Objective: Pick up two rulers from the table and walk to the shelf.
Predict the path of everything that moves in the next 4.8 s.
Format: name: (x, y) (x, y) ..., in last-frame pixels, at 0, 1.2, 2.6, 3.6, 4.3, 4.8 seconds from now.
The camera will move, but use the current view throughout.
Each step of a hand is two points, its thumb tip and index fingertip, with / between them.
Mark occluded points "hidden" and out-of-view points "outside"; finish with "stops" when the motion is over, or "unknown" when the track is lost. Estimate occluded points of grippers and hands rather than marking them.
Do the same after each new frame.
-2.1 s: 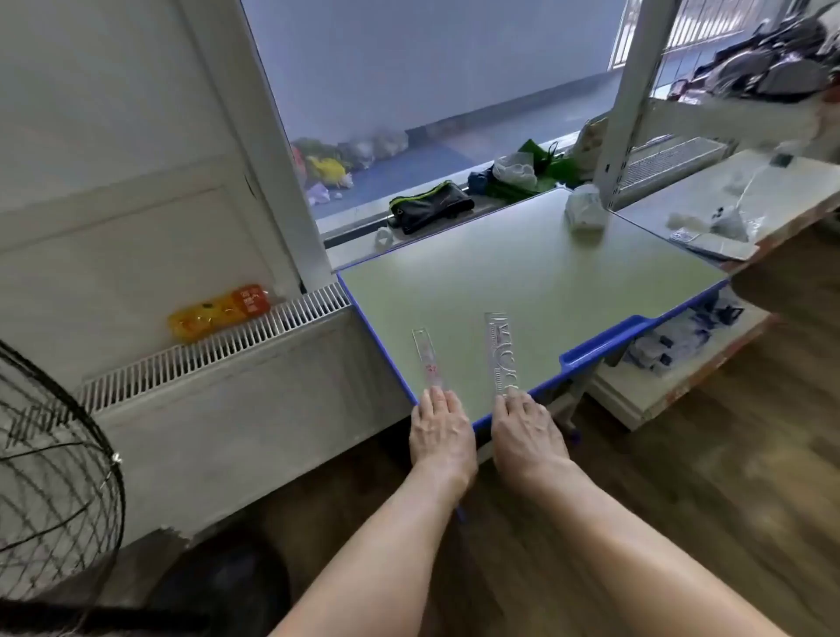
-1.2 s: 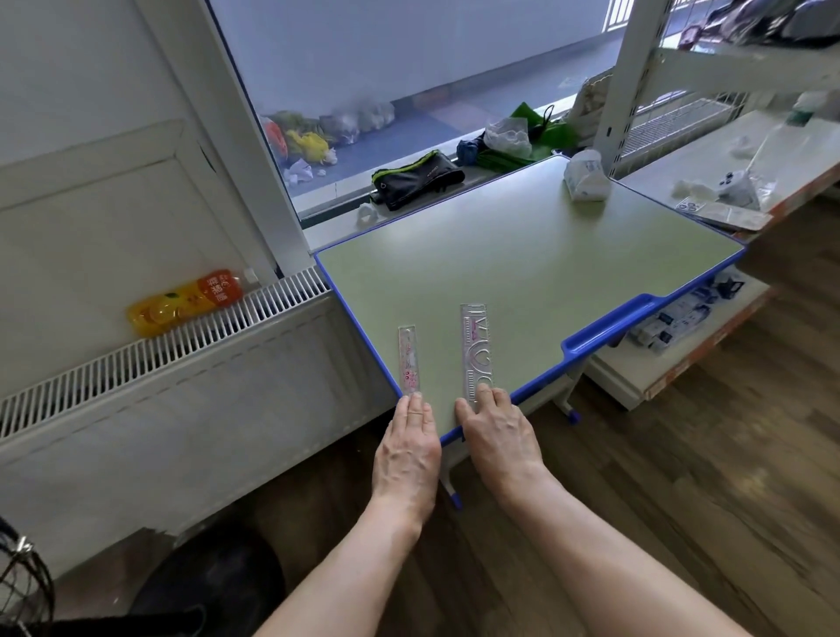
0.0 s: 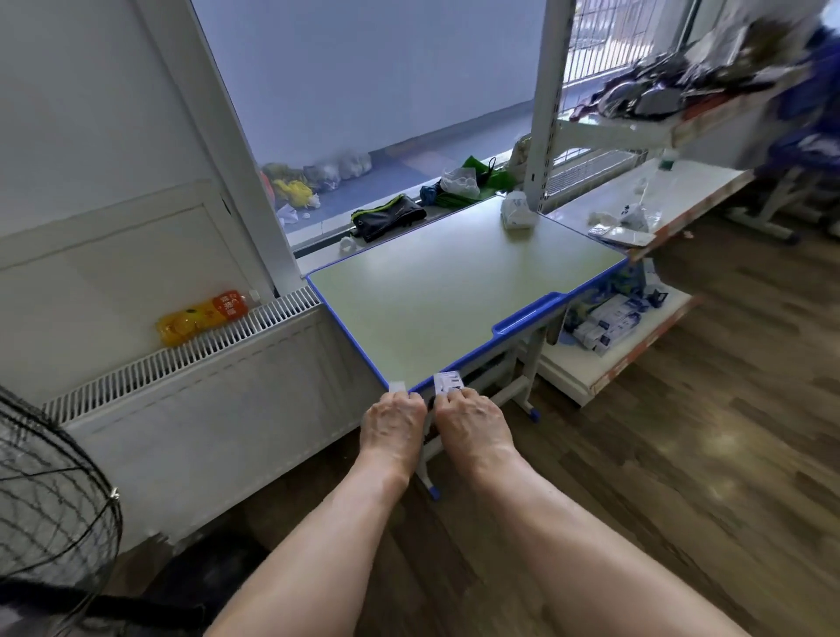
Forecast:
left hand: (404, 401)/(412, 398) outside unknown

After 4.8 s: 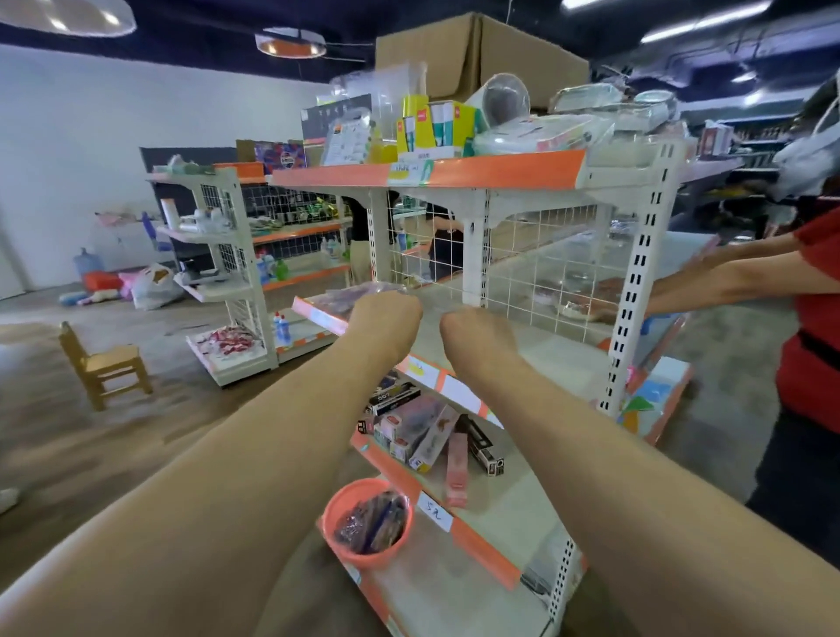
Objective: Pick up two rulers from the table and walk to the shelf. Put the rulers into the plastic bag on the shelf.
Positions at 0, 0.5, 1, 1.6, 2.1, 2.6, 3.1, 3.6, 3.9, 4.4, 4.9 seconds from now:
left hand: (388, 317)/(399, 313) (429, 291)/(439, 291) (455, 279)/(471, 279) (504, 294)/(525, 294) (524, 370)/(529, 370) (509, 336)/(522, 328) (412, 293)/(422, 288) (357, 287)/(367, 284) (359, 290)/(365, 292) (378, 288)/(378, 294) (387, 288)/(387, 289)
right hand: (469, 335)/(452, 330) (483, 302)/(474, 297) (485, 281)/(478, 277) (538, 306)/(534, 304) (526, 373)/(542, 371) (532, 343)/(536, 350) (432, 302)/(431, 310) (380, 304)/(386, 306) (376, 315)/(379, 310) (403, 293)/(399, 303) (364, 279)/(367, 295)

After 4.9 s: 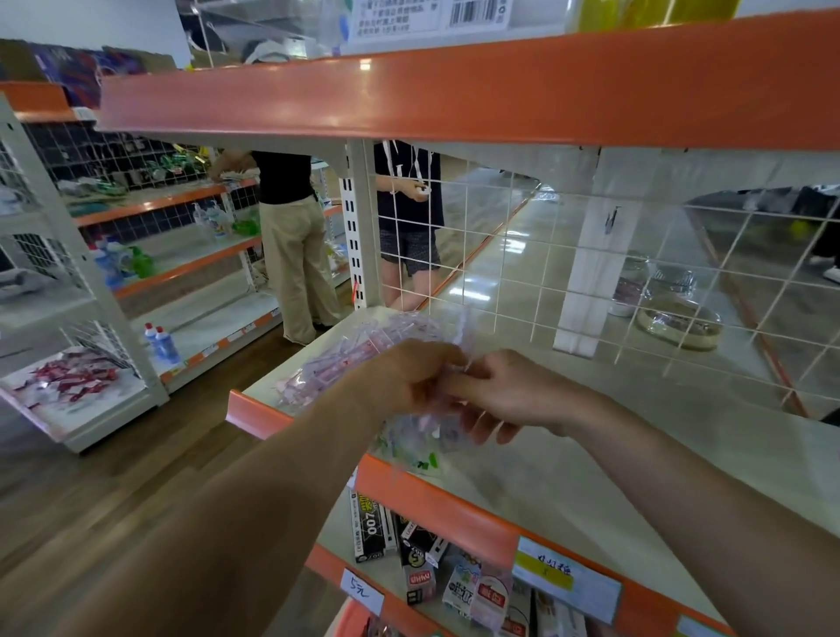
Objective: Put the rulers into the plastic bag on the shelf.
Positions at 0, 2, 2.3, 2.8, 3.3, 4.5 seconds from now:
bunch of pink packaged rulers: (457, 361) (417, 333) (439, 318) (580, 333) (559, 366) outside
left hand: (466, 367)/(472, 372) (390, 327)/(395, 325) (471, 283)/(472, 312) (604, 350)/(577, 335) (603, 355)/(583, 340) outside
right hand: (440, 372)/(452, 408) (459, 353)/(467, 371) (452, 320)/(444, 349) (549, 390)/(541, 355) (528, 402)/(519, 381) outside

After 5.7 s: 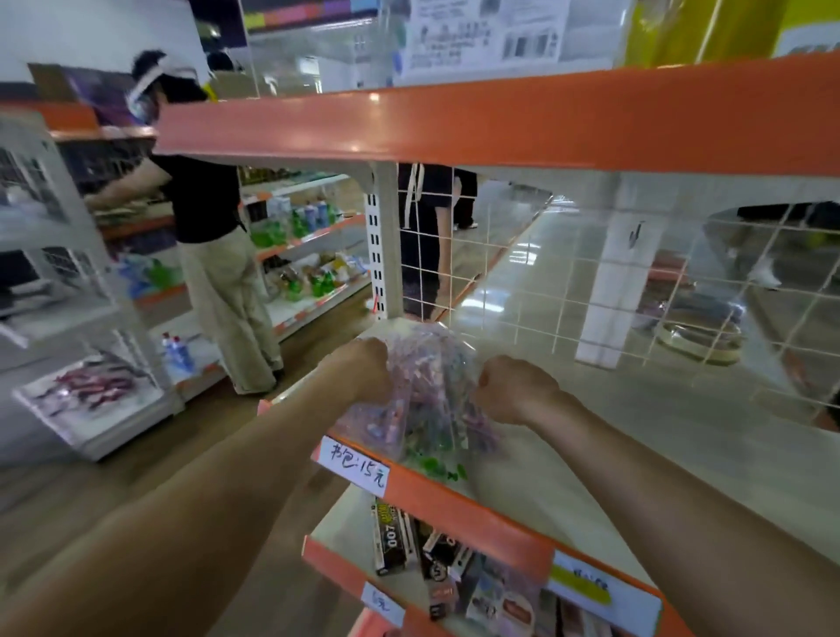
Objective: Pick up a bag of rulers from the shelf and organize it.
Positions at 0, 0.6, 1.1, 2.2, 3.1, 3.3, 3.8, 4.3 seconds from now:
thin bunch of pink packaged rulers: hidden hidden (402, 351) (390, 350) (354, 353) (349, 339) (361, 344) (392, 347)
left hand: (383, 379)/(379, 357) (404, 375)/(375, 366) (379, 371)/(381, 370) (380, 376)/(377, 370) (361, 362)/(359, 364) (375, 343)/(355, 358) (373, 370)/(353, 366) (416, 329)/(429, 348)
right hand: (475, 386)/(477, 396) (413, 392)/(426, 365) (442, 386)/(468, 379) (462, 390)/(473, 392) (385, 384)/(397, 391) (381, 399)/(402, 390) (407, 408)/(414, 410) (393, 313)/(403, 346)

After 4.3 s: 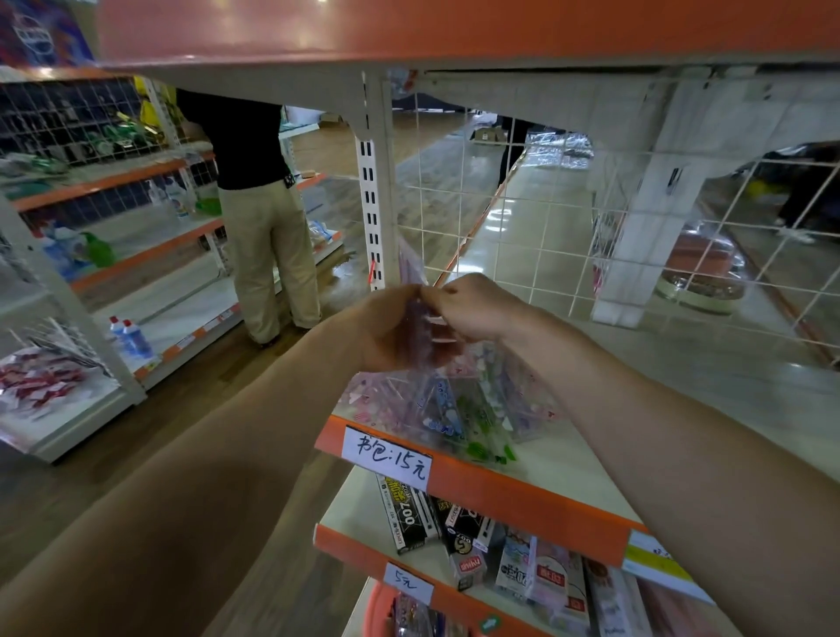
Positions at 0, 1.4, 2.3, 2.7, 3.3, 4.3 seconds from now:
thin bunch of pink packaged rulers: (417, 322) (404, 326) (579, 315) (759, 388) outside outside
left hand: (441, 299)/(460, 320) (426, 334)/(423, 337) (590, 346)/(587, 347) (760, 380)/(775, 378) outside (503, 345)/(497, 325)
right hand: (417, 283)/(432, 320) (495, 358)/(493, 364) (612, 231)/(614, 217) (735, 324)/(711, 364) outside (597, 353)/(601, 344)

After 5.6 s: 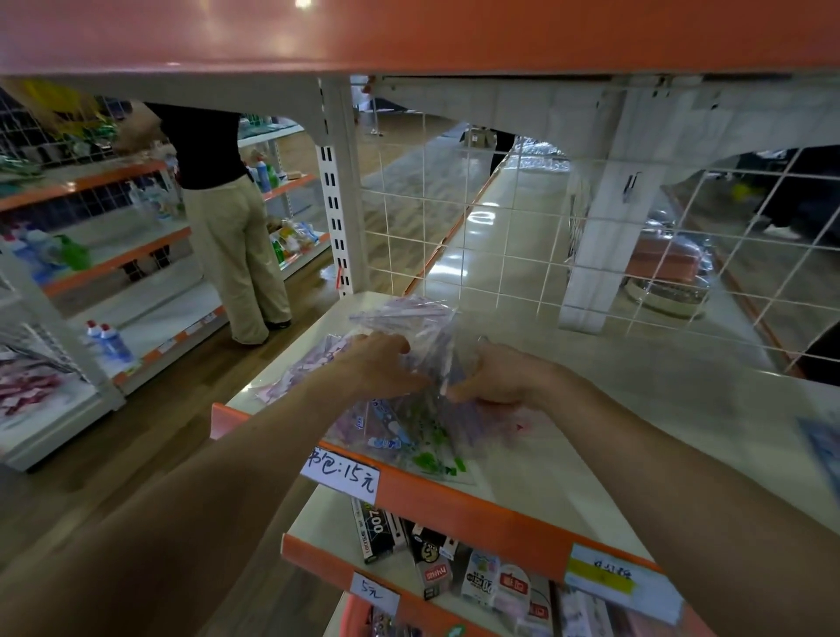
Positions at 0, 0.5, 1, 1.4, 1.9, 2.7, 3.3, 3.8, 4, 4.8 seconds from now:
bunch of bluish clear packaged rulers: hidden (422, 342) (396, 354) (394, 356) (433, 348) (300, 340) (283, 340) (305, 327) (306, 319) (292, 316)
left hand: (435, 376)/(411, 348) (440, 323)/(443, 342) (398, 339)/(404, 341) (391, 349)/(395, 353) (439, 315)/(433, 328) (333, 329)/(334, 332) (314, 324)/(313, 329) (333, 314)/(334, 317) (335, 304)/(333, 302) (312, 290)/(320, 300)
right hand: (448, 396)/(462, 389) (425, 346)/(437, 362) (432, 425)/(453, 424) (470, 420)/(482, 425) (445, 369)/(441, 378) (380, 383)/(388, 359) (416, 317)/(416, 317) (423, 328)/(420, 325) (432, 308)/(424, 295) (422, 321)/(401, 331)

